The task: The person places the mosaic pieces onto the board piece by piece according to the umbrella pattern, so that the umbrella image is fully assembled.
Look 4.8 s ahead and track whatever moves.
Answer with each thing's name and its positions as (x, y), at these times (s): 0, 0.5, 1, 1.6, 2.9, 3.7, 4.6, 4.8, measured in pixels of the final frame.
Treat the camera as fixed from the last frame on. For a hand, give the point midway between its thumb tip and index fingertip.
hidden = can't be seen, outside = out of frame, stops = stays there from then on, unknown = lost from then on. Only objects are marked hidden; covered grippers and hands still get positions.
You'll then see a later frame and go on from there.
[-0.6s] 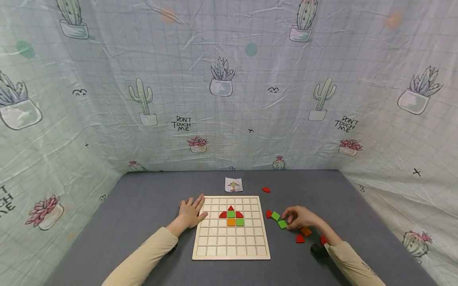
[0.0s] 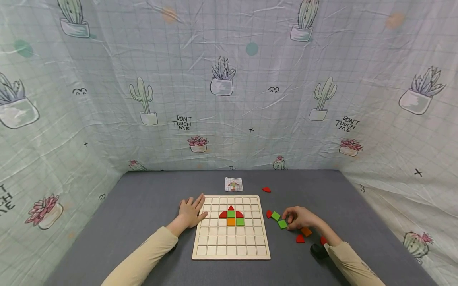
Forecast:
green square tile: (283, 224) (281, 224) (277, 223) (266, 223) (238, 223) (226, 221) stops
right hand: (285, 226) (283, 227) (280, 225) (268, 225) (239, 227) (228, 224) (224, 224) (224, 224)

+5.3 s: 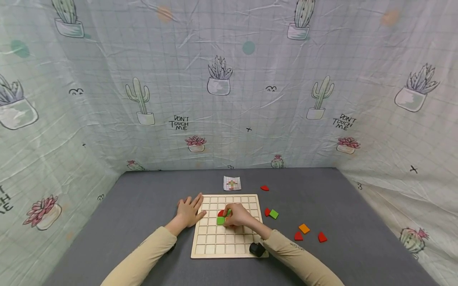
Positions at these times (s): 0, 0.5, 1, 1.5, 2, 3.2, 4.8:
right hand: (223, 223) (225, 222) (234, 216) (246, 208) (258, 200) (266, 191) (267, 195)

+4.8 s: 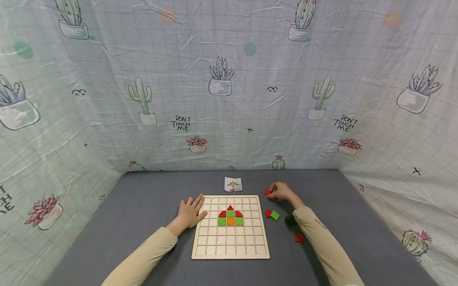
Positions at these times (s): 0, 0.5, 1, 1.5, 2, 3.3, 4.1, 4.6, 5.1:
red quarter-circle tile: (268, 192) (268, 192) (268, 192) (266, 192) (260, 194) (232, 217) (217, 221) (214, 220) (212, 223)
right hand: (268, 196) (267, 194) (265, 194) (262, 194) (257, 197) (229, 221) (215, 225) (212, 224) (212, 221)

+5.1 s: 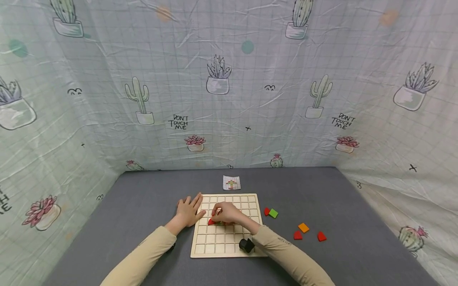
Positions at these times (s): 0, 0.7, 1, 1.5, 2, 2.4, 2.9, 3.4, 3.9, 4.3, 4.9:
right hand: (210, 220) (210, 222) (210, 222) (210, 222) (211, 220) (215, 218) (229, 222) (253, 228) (281, 227) (294, 234) (290, 231)

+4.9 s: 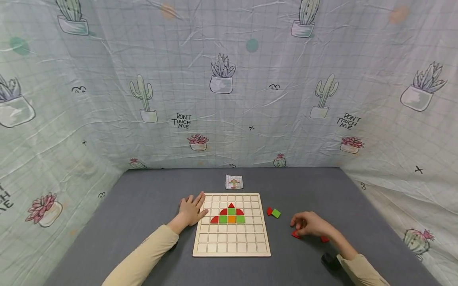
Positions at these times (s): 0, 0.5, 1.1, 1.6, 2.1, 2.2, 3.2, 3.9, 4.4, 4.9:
red quarter-circle tile: (296, 234) (286, 229) (286, 230) (285, 231) (285, 229) (286, 229) (273, 217) (257, 218) (252, 219) (249, 219)
right hand: (293, 232) (283, 226) (286, 232) (282, 233) (283, 232) (283, 232) (270, 221) (254, 221) (249, 221) (249, 221)

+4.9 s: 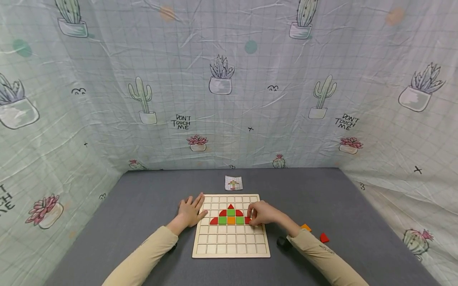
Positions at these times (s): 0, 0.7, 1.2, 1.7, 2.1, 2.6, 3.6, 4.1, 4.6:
right hand: (248, 222) (251, 222) (251, 222) (253, 216) (262, 213) (270, 211) (277, 217) stops

